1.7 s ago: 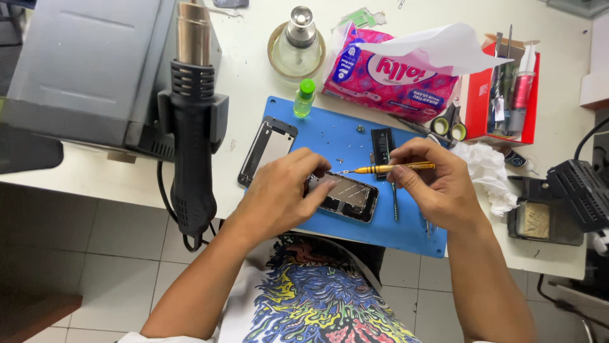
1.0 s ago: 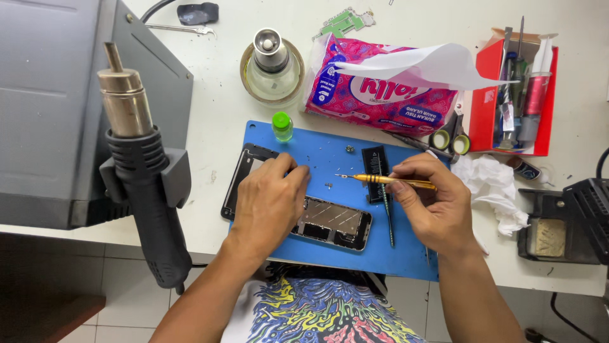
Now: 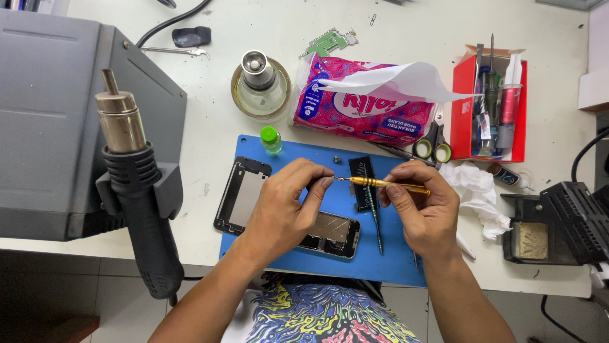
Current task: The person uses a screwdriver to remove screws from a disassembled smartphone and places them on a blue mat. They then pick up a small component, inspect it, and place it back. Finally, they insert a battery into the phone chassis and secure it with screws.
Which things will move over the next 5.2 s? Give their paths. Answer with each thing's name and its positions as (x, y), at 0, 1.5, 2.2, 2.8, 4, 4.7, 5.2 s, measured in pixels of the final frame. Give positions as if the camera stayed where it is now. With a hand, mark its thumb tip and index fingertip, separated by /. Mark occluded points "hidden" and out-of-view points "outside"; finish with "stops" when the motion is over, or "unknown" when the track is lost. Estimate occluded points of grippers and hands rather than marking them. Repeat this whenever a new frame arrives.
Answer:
gold precision screwdriver: (383, 184) (387, 185) (386, 186) (385, 187) (330, 240) (313, 243) (289, 251)
opened smartphone chassis: (324, 232) (324, 232) (324, 232) (324, 232) (315, 232) (311, 230) (308, 225)
left hand: (328, 176)/(335, 178) (331, 173)/(334, 187) (331, 175)/(335, 188) (316, 172)/(324, 182) (294, 225)/(287, 206) (296, 225)/(286, 211) (301, 223)/(286, 215)
right hand: (392, 185)/(394, 175) (401, 184)/(399, 178) (398, 185)/(395, 180) (398, 186)/(396, 181) (338, 235)/(331, 231) (320, 243)/(310, 240) (302, 255)/(298, 253)

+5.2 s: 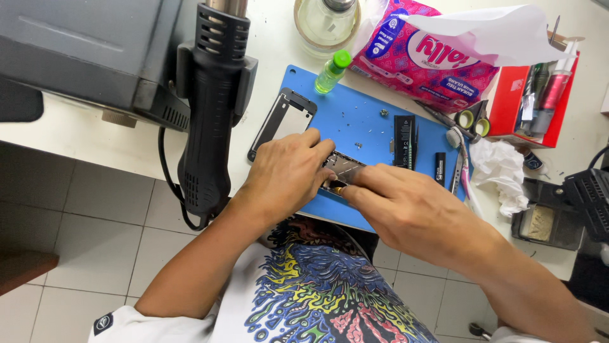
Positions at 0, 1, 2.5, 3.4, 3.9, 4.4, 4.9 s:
gold precision screwdriver: (341, 189) hidden (345, 155) (412, 152) (417, 146) (422, 144) (422, 147)
opened smartphone chassis: (346, 173) (332, 164) (350, 177) (361, 180) (374, 182) stops
left hand: (334, 173)/(321, 162) (312, 169)/(318, 161) (329, 173)/(323, 153) (331, 171)/(332, 165) (347, 166)/(350, 163) (339, 131)/(338, 127) (344, 128)/(340, 124)
right hand: (355, 195)/(349, 192) (334, 191)/(321, 182) (361, 155)/(354, 154) (407, 149)/(410, 144) (415, 143)/(418, 135) (420, 142)/(424, 133) (419, 144)/(423, 134)

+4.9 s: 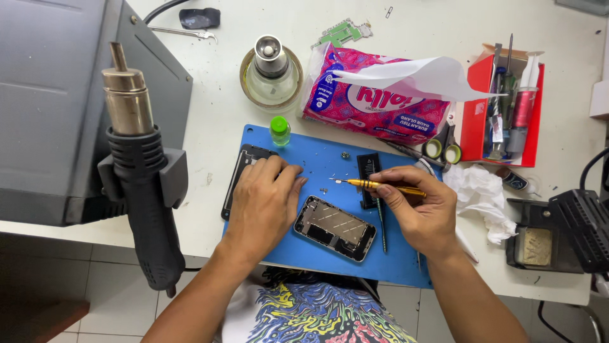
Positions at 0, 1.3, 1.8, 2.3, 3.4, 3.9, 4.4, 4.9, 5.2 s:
gold precision screwdriver: (383, 187) (428, 168) (398, 146) (398, 145) (393, 145) stops
small black phone component: (345, 155) (357, 156) (377, 171) (378, 164) stops
left hand: (303, 177)/(300, 173) (354, 162)/(356, 152) (372, 175)/(379, 164) (372, 170)/(384, 162) (369, 162)/(374, 162) (369, 163)/(371, 167) (365, 164)/(374, 166) (368, 169)/(374, 163) (368, 168)/(373, 165)
right hand: (380, 184)/(382, 174) (430, 172)/(434, 168) (387, 172)/(384, 154) (388, 166)/(382, 158) (382, 168)/(375, 160) stops

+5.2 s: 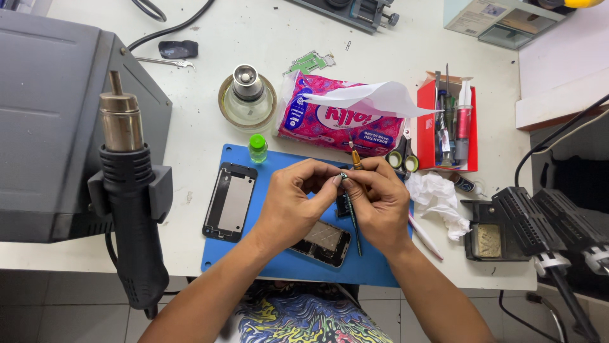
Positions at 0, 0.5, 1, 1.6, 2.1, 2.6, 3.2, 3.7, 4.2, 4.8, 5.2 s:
left hand: (339, 179)/(343, 175) (338, 176)/(343, 172) (334, 173)/(342, 174) (328, 168)/(336, 176) (330, 169)/(336, 174) (328, 169)/(332, 174) (294, 173)/(297, 169) (295, 167)/(294, 164) (305, 155)/(308, 160) (341, 165)/(346, 172) (338, 166)/(347, 173)

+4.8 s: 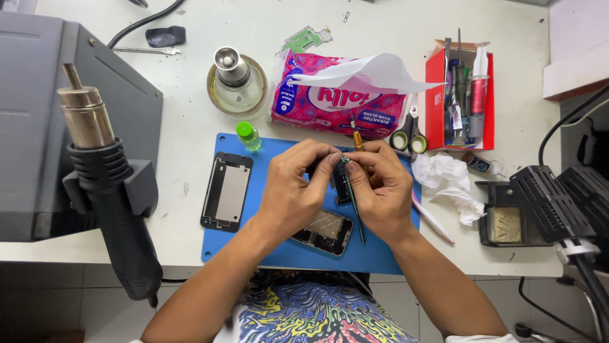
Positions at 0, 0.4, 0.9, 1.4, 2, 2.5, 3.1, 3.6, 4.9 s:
gold precision screwdriver: (359, 143) (360, 141) (365, 141) (364, 148) (361, 151) (361, 145) (365, 145) (352, 146) (330, 182)
small black phone component: (344, 159) (345, 160) (347, 156) (343, 158) (340, 162) (341, 157) (348, 161) (335, 162) (328, 186)
left hand: (336, 151)/(342, 159) (334, 152)/(344, 160) (332, 155)/(341, 156) (337, 151)/(342, 155) (330, 152)/(338, 164) (323, 146)/(331, 157) (313, 148)/(317, 154) (311, 148)/(317, 153) (291, 157)/(302, 164)
right hand: (350, 162)/(345, 155) (352, 159)/(347, 154) (354, 158)/(350, 152) (349, 162)/(348, 156) (347, 166)/(347, 160) (347, 162)/(347, 156) (354, 164)/(353, 158) (341, 164)/(342, 159) (331, 186)/(326, 179)

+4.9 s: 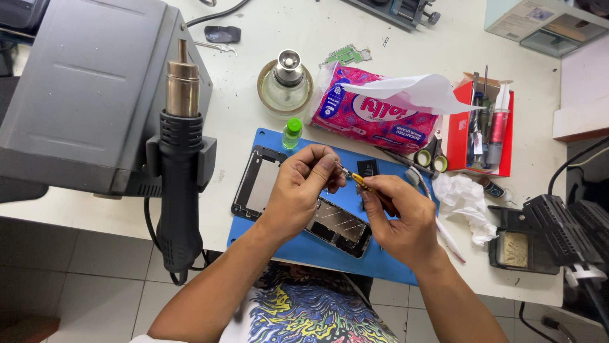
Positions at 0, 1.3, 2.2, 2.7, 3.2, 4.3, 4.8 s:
gold precision screwdriver: (365, 185) (365, 187) (354, 204) (338, 205) (331, 204) (316, 199) hidden
small black phone component: (360, 190) (347, 174) (345, 177) (345, 177) (345, 177) hidden hidden
left hand: (331, 157)/(339, 166) (327, 156)/(341, 168) (315, 212)/(305, 203) stops
right hand: (365, 189)/(363, 182) (368, 192)/(365, 182) (354, 205)/(349, 203) (347, 205)/(343, 206) (345, 205)/(342, 208) (330, 207)/(329, 205) (317, 200)/(326, 202)

